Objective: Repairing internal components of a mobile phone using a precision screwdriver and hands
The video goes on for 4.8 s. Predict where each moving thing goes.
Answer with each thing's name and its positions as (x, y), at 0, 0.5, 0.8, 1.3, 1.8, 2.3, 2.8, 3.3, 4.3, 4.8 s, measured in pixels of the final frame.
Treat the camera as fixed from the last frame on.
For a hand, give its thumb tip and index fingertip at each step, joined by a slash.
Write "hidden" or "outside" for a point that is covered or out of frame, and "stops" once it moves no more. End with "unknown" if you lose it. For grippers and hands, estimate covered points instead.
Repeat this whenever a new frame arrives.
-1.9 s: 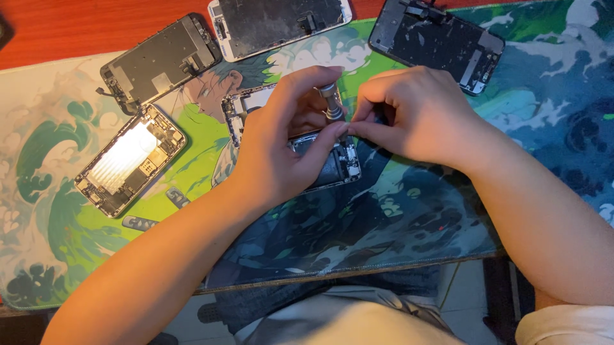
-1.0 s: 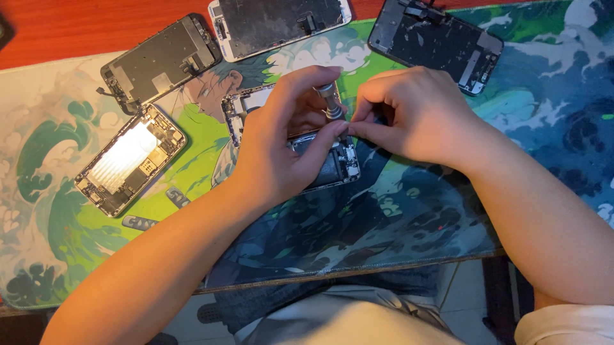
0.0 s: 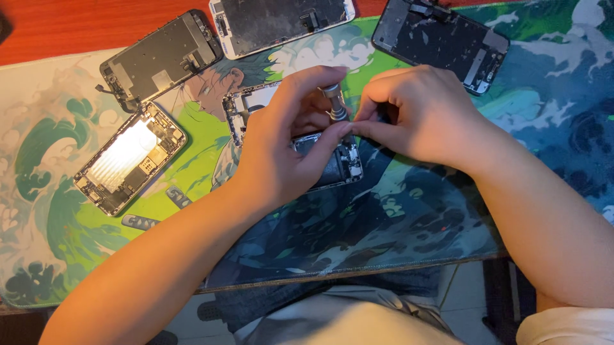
silver precision screwdriver: (339, 111) (338, 109) (337, 108) (315, 92) (304, 89) (310, 94) (351, 132) (361, 149) (358, 148) (329, 116)
left hand: (347, 126)/(339, 78) (343, 122)/(338, 77) (343, 121)/(337, 76) (325, 104)/(296, 56) (317, 101)/(277, 53) (322, 110)/(289, 57) (354, 146)/(358, 103) (356, 154)/(375, 128) (357, 157)/(372, 125) (339, 132)/(323, 82)
right hand: (347, 131)/(365, 127) (351, 129)/(364, 124) (352, 128)/(364, 125) (354, 134)/(349, 125) (348, 136)/(352, 133) (362, 117)/(358, 107) (361, 120)/(377, 118) (376, 132)/(380, 133) (371, 124)/(361, 124) (381, 89)/(395, 108)

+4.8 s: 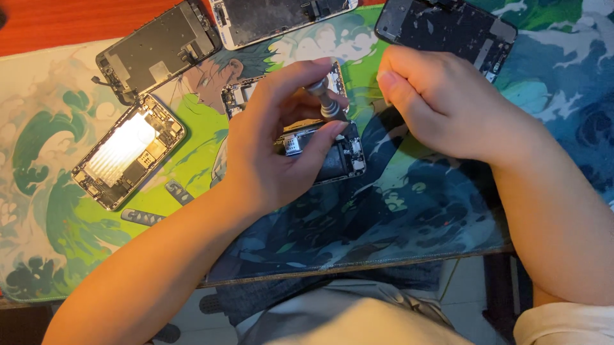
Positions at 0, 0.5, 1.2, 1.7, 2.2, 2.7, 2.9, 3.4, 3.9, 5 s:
silver precision screwdriver: (330, 108) (350, 129) (351, 127) (327, 108) (325, 107) (316, 102) (315, 101) (341, 123) (353, 126) (366, 143)
left hand: (341, 125)/(324, 72) (355, 144)/(357, 96) (355, 141)/(359, 96) (337, 124)/(312, 71) (337, 129)/(304, 75) (332, 124)/(290, 75) (330, 122)/(289, 71) (351, 140)/(342, 92) (355, 143)/(354, 96) (324, 165)/(389, 146)
right hand: (384, 81)/(398, 100) (363, 126)/(363, 123) (375, 101)/(383, 108) (362, 117)/(360, 110) (357, 139)/(356, 135) (360, 117)/(352, 123) (357, 126)/(351, 130) (365, 100)/(377, 96) (363, 130)/(367, 122) (358, 132)/(376, 131)

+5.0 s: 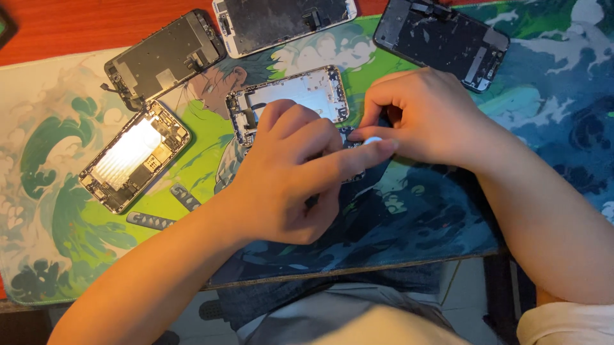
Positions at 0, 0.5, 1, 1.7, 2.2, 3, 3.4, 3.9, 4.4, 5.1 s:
silver precision screwdriver: (365, 146) (390, 142) (362, 141) (307, 102) (340, 108) (364, 121) (372, 118) (357, 130) (319, 99) (348, 142)
left hand: (324, 167)/(386, 148) (371, 158)/(407, 142) (365, 153)/(375, 120) (331, 125)/(277, 76) (349, 128)/(338, 75) (324, 157)/(380, 121) (360, 139)/(387, 119) (358, 141)/(370, 105) (338, 122)/(299, 71) (352, 161)/(351, 113)
right hand: (357, 136)/(375, 134) (372, 136)/(374, 131) (385, 125)/(372, 130) (360, 129)/(367, 122) (359, 124)/(362, 123) (377, 118)/(377, 128) (373, 120)/(377, 130) (366, 125)/(385, 126) (354, 141)/(352, 134) (354, 133)/(366, 131)

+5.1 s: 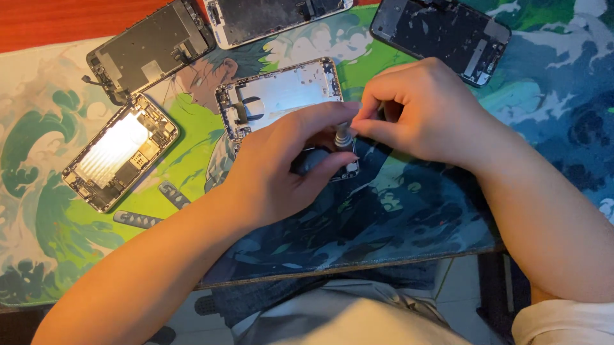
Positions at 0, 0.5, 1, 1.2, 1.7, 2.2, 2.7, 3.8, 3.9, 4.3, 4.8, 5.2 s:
silver precision screwdriver: (343, 139) (342, 137) (343, 144) (349, 162) (355, 168) (352, 162) hidden (296, 98) (302, 101) (293, 102) (330, 147) (351, 158)
left hand: (348, 159)/(347, 109) (346, 156)/(348, 108) (343, 162)/(347, 118) (316, 185)/(373, 167) (323, 174)/(385, 173) (352, 168)/(364, 139) (336, 171)/(374, 152) (317, 127)/(269, 61) (319, 126)/(278, 63) (313, 129)/(262, 73) (338, 160)/(336, 121) (351, 172)/(358, 132)
right hand: (350, 129)/(363, 128) (358, 132)/(369, 134) (356, 135)/(369, 134) (348, 138)/(368, 138) (343, 138)/(371, 138) (366, 138)/(373, 136) (346, 137)/(371, 137) (348, 116)/(359, 117) (339, 133)/(354, 131) (342, 139)/(346, 133) (359, 109)/(371, 106) (356, 114)/(355, 112)

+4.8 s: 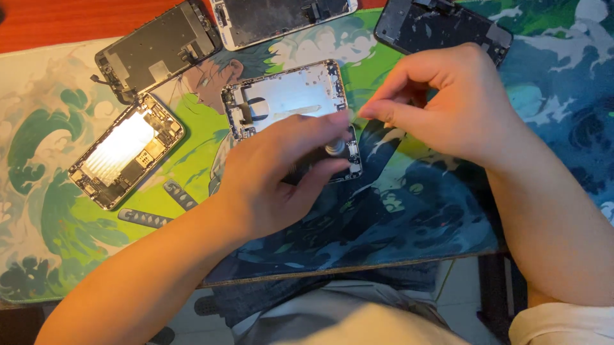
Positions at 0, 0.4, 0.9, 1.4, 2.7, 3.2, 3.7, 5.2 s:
silver precision screwdriver: (335, 147) (354, 158) (356, 164) (361, 178) (313, 117) (304, 105) (290, 90) (178, 11)
left hand: (342, 161)/(341, 121) (355, 172)/(362, 133) (352, 169)/(368, 141) (334, 186)/(394, 184) (324, 139)/(288, 88) (321, 127)/(280, 75) (309, 109)/(256, 62) (209, 30)/outside
right hand: (363, 111)/(375, 108) (360, 115)/(358, 113) (360, 135)/(369, 137) (354, 138)/(378, 138) (352, 144)/(354, 138) (359, 120)/(367, 125) (334, 109)/(339, 113) (278, 84)/(288, 76)

